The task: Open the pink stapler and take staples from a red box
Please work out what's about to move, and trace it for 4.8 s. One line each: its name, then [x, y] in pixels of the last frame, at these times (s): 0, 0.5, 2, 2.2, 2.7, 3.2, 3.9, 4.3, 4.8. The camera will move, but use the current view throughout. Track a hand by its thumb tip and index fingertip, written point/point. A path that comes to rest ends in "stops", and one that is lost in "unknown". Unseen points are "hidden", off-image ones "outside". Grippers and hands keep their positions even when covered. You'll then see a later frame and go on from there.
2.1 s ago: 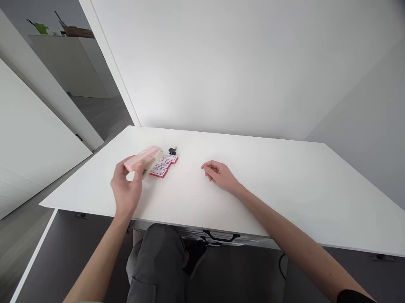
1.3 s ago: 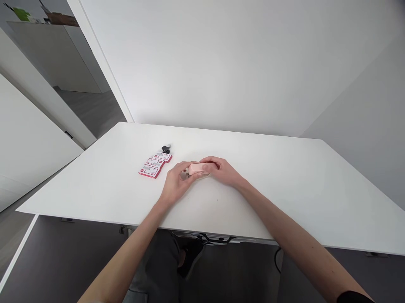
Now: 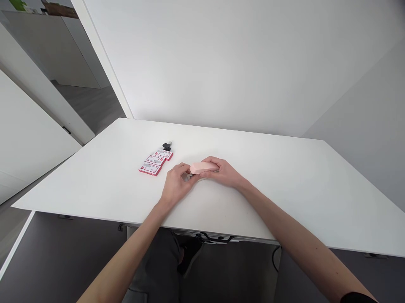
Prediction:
red and white staple box: [149, 169] [149, 169] [149, 169] [149, 169] [149, 169] [149, 169] [147, 171] [160, 182] [192, 205]
left hand: [202, 173]/[196, 175] [204, 174]/[192, 179] [206, 180]/[201, 176] [205, 179]/[200, 174] [202, 178]/[200, 173] [192, 175]/[195, 168] [158, 174]/[139, 164] [166, 186]/[153, 174] [203, 222]/[193, 189]
right hand: [201, 175]/[201, 168] [202, 175]/[201, 168] [205, 168]/[200, 160] [205, 167]/[201, 156] [203, 170]/[200, 158] [215, 152]/[203, 152] [224, 147]/[216, 153] [233, 159]/[231, 161] [216, 202]/[217, 204]

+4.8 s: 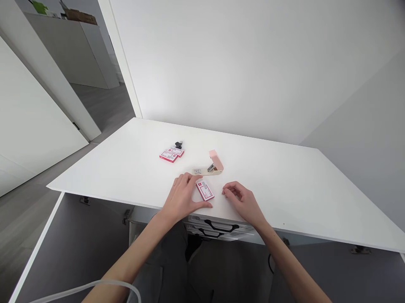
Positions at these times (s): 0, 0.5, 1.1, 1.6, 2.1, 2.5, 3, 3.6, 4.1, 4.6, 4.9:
red and white staple box: [204, 190] [203, 196] [205, 191] [210, 191] [216, 186] [218, 186] [218, 187] [214, 181] [215, 185] [219, 186] [219, 186]
left hand: [213, 206]/[204, 179] [209, 213]/[202, 185] [208, 199]/[202, 188] [213, 201]/[207, 187] [208, 196]/[208, 186] [202, 191]/[208, 186] [202, 188]/[210, 185] [199, 188]/[207, 183] [199, 189]/[209, 185] [203, 190]/[210, 186] [203, 191]/[210, 186]
right hand: [225, 189]/[224, 191] [225, 189]/[225, 191] [224, 194]/[220, 193] [223, 195]/[222, 189] [227, 189]/[230, 185] [231, 188]/[233, 187] [233, 189]/[231, 191] [229, 191]/[226, 179] [229, 191]/[226, 186] [232, 189]/[230, 186] [232, 188]/[230, 187]

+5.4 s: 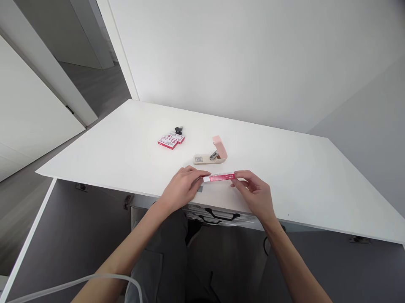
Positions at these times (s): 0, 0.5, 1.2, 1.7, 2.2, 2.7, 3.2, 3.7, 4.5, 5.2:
red and white staple box: [221, 177] [226, 174] [220, 180] [219, 184] [218, 190] [207, 170] [153, 148] [150, 147] [164, 151] [164, 151]
small silver strip of staples: [200, 189] [200, 189] [200, 189] [200, 189] [200, 189] [200, 189] [200, 189] [200, 189] [202, 187] [196, 178]
left hand: [201, 179]/[211, 174] [208, 182]/[207, 182] [208, 180]/[205, 184] [213, 192]/[205, 192] [215, 197]/[205, 196] [202, 173]/[198, 173] [151, 148]/[145, 144] [156, 155]/[146, 144] [200, 187]/[204, 184] [195, 173]/[194, 176]
right hand: [235, 180]/[232, 180] [236, 174]/[236, 176] [231, 180]/[232, 183] [231, 183]/[232, 174] [227, 188]/[221, 180] [230, 181]/[226, 170] [229, 181]/[225, 176] [229, 181]/[225, 178] stops

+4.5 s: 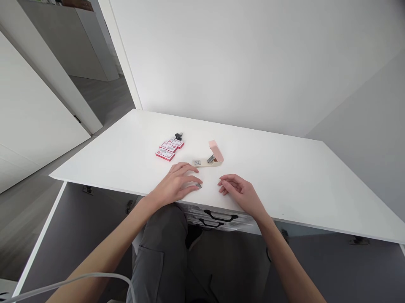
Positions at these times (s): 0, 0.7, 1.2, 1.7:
small silver strip of staples: [199, 185] [193, 178] [184, 172] [185, 171]
left hand: [199, 188]/[202, 185] [193, 174]/[193, 178] [187, 169]/[183, 172] [186, 175]/[188, 171]

